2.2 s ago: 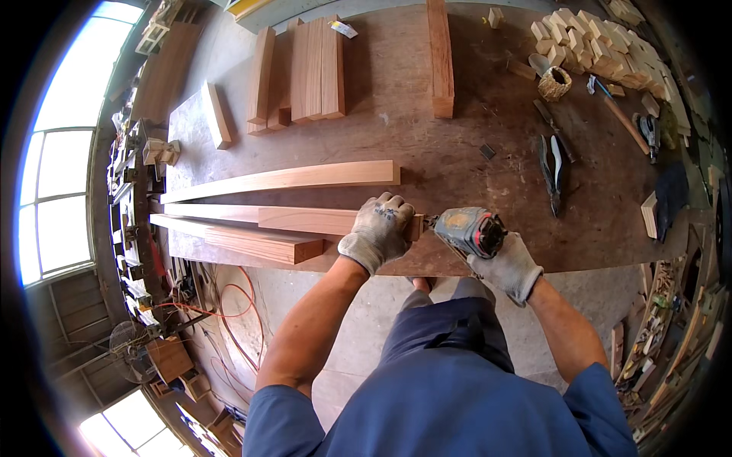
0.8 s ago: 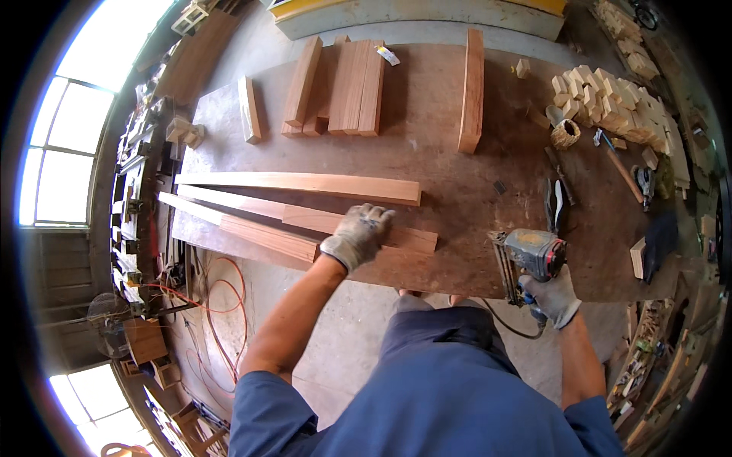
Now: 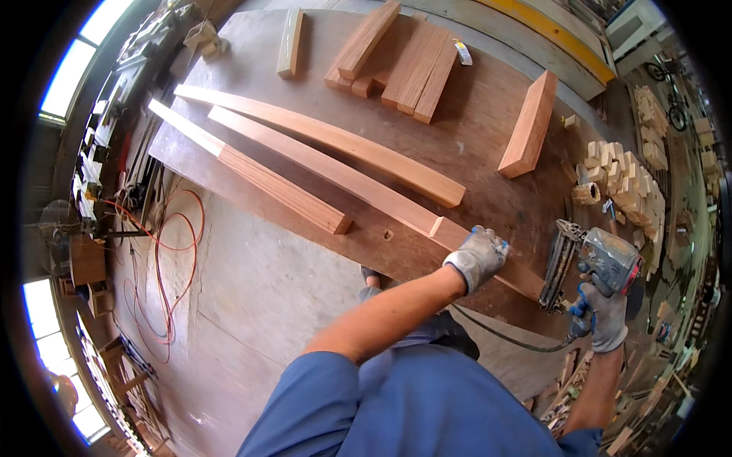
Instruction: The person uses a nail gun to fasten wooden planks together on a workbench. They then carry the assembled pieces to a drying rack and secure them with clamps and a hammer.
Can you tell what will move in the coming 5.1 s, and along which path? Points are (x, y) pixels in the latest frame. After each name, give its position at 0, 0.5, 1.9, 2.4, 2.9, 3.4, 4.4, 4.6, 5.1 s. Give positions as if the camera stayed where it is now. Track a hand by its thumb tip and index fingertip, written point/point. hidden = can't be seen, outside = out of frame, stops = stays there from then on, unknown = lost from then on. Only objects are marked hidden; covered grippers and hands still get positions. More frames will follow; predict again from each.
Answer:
grey and red pneumatic nail gun: (595, 265) (513, 187) (437, 185) (431, 185) (432, 185) (421, 191) (437, 161) (529, 174) (580, 299)
wide long wooden plank with attached block: (383, 200) (367, 193) (362, 195) (361, 195) (361, 195) (360, 195) (359, 196) (368, 193) (360, 190)
left hand: (493, 257)/(499, 248) (488, 251)/(490, 246) (498, 247)/(500, 241) (498, 247)/(499, 241) (499, 248)/(500, 243) (497, 250)/(498, 244) (495, 249)/(497, 245) (488, 247)/(490, 243) (443, 233)/(451, 224)
right hand: (585, 284)/(588, 271) (518, 221)/(516, 199) (466, 199)/(481, 190) (462, 201)/(480, 189) (464, 199)/(480, 183) (458, 199)/(467, 186) (479, 183)/(484, 167) (541, 208)/(538, 181) (571, 312)/(578, 304)

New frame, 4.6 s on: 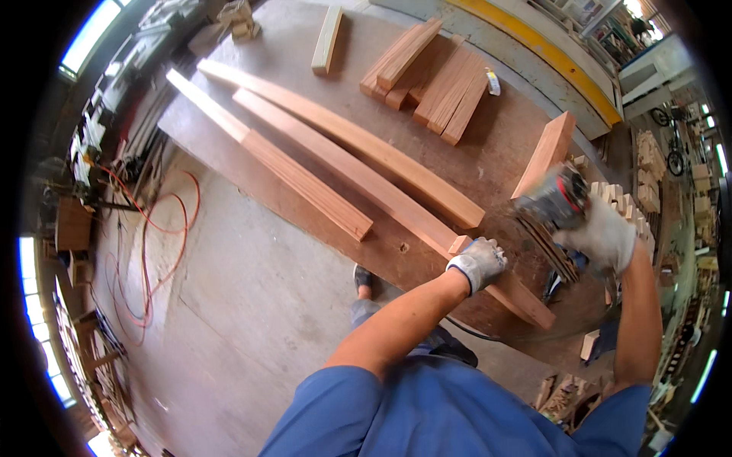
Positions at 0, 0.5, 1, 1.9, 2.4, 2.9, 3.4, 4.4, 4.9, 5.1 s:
grey and red pneumatic nail gun: (554, 208) (568, 324) (532, 272) (513, 275) (513, 275) (513, 275) (513, 275) hidden hidden hidden
wide long wooden plank with attached block: (396, 206) (388, 201) (333, 163) (283, 137) (301, 144) (302, 145) (303, 147) (310, 149) (228, 190) (195, 240)
narrow long wooden plank with attached block: (261, 150) (261, 150) (261, 150) (206, 131) (224, 129) (230, 165) (209, 202) (274, 427) (269, 404) (267, 405)
left hand: (492, 269)/(494, 265) (452, 252)/(460, 244) (433, 260)/(445, 240) (241, 158)/(242, 133) (245, 142)/(255, 135) (260, 189)/(270, 181) (236, 215)/(243, 212) (309, 429)/(298, 430) (307, 395)/(315, 401) (299, 390)/(311, 397)
right hand: (557, 237)/(555, 214) (559, 335)/(565, 329) (526, 289)/(536, 274) (443, 243)/(465, 213) (422, 246)/(442, 227) (419, 247)/(439, 226) (391, 223)/(410, 197) (354, 183)/(365, 162) (315, 241)/(318, 229) (260, 266)/(265, 260)

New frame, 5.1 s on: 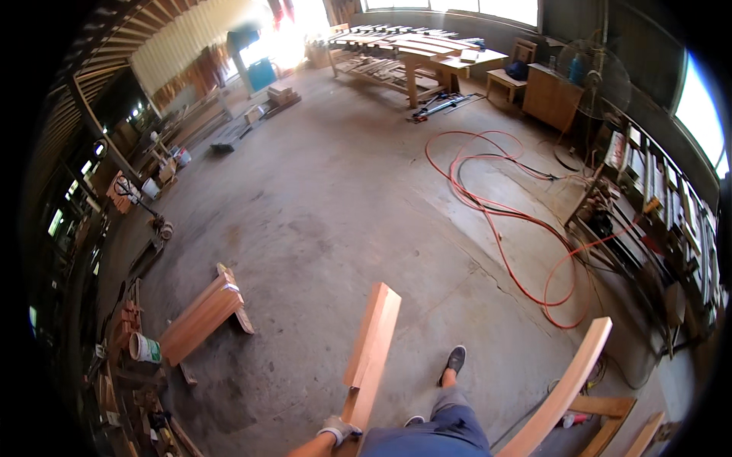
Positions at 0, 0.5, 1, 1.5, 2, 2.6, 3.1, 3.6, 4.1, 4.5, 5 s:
wide long wooden plank with attached block: (556, 404) (515, 313) (476, 255) (426, 189) (400, 139) (375, 112) (356, 78) (358, 50) (390, 39) (406, 47) (411, 49)
narrow long wooden plank with attached block: (359, 402) (354, 372) (347, 293) (327, 221) (329, 182) (308, 135) (307, 112) (309, 88) (335, 43) (350, 33) (371, 32)
left hand: (362, 431)/(345, 426) (367, 406)/(350, 408) (369, 318)/(355, 333) (337, 246)/(329, 256) (336, 196)/(330, 207) (314, 143)/(304, 152) (316, 119)/(309, 124) (306, 96)/(301, 98) (322, 49)/(319, 48) (338, 33)/(339, 30) (363, 32)/(366, 30)
right hand: outside (512, 351)/(516, 354) (497, 280)/(510, 283) (446, 207)/(450, 211) (409, 147)/(421, 150) (380, 115)/(390, 117) (359, 79)/(368, 81) (352, 55)/(361, 56) (383, 42)/(389, 43) (402, 46)/(413, 46) (402, 52)/(410, 50)

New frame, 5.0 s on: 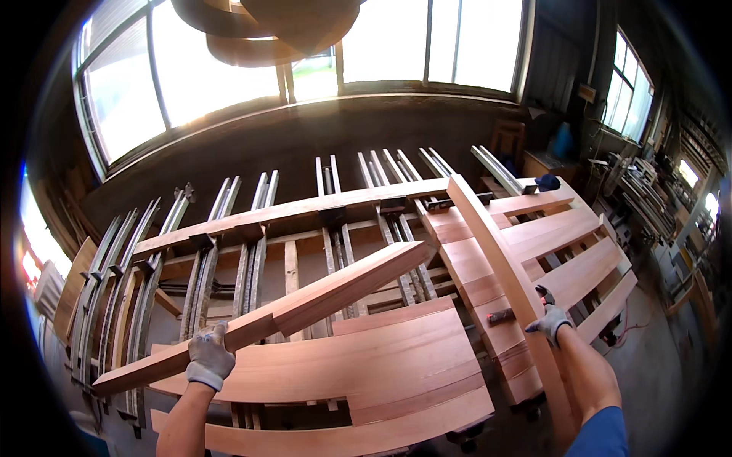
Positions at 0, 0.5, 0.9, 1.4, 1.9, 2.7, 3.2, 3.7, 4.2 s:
wide long wooden plank with attached block: (524, 299) (511, 296) (515, 295) (511, 293) (517, 296) (513, 295) (514, 296) (477, 291) (326, 305)
narrow long wooden plank with attached block: (254, 326) (279, 302) (303, 294) (306, 299) (311, 304) (311, 304) (304, 305) (313, 311) (313, 311)
left hand: (225, 347)/(220, 329) (259, 310)/(264, 295) (278, 301)/(283, 285) (296, 323)/(299, 279) (299, 325)/(305, 285) (297, 325)/(304, 288) (297, 322)/(306, 286) (376, 312)/(385, 283) (347, 319)/(360, 292)
right hand: (527, 329)/(536, 305) (530, 339)/(538, 324) (534, 340)/(543, 327) (532, 339)/(540, 327) (534, 340)/(543, 329) (534, 338)/(540, 325) (535, 339)/(540, 324) (515, 339)/(512, 316) (391, 322)/(389, 303)

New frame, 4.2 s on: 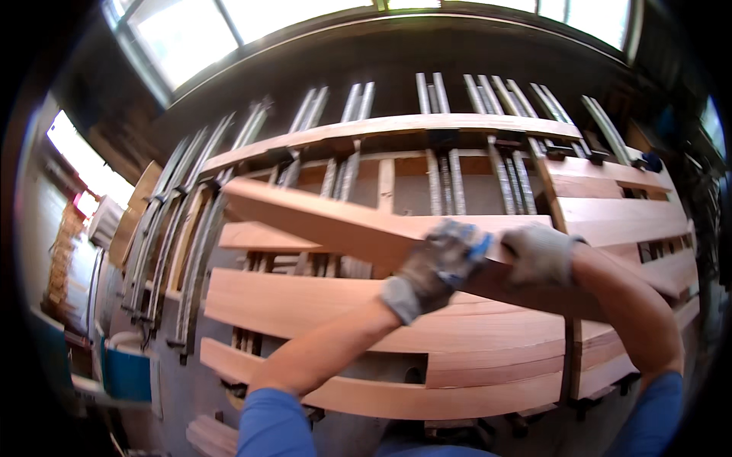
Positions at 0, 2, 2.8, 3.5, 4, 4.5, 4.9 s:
wide long wooden plank with attached block: (457, 260) (416, 219) (396, 223) (396, 223) hidden hidden hidden
left hand: (459, 268)/(484, 239) (423, 191)/(405, 200) (446, 245)/(426, 217) outside outside outside/(624, 455) (626, 410)/(623, 406)
right hand: (509, 282)/(508, 256) (469, 344)/(488, 314) (470, 335)/(488, 307) outside outside outside outside

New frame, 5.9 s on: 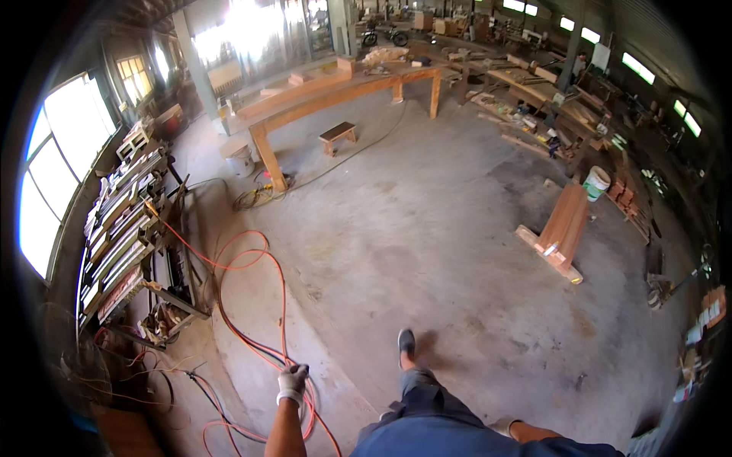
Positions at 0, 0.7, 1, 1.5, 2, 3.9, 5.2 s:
short pale wooden block: (274, 91) (274, 91) (274, 91) (274, 91) (274, 91) (275, 101) (339, 78)
left hand: (309, 368)/(309, 370) (337, 343)/(342, 356) (304, 249)/(300, 259) (303, 198)/(302, 204) (314, 194)/(315, 198) (290, 105)/(281, 111) (344, 86)/(342, 82)
right hand: (487, 428)/(493, 429) (415, 221)/(416, 225) (422, 245)/(427, 251) (410, 201)/(413, 206) (382, 129)/(383, 132) (353, 103)/(354, 99) (354, 83)/(350, 79)

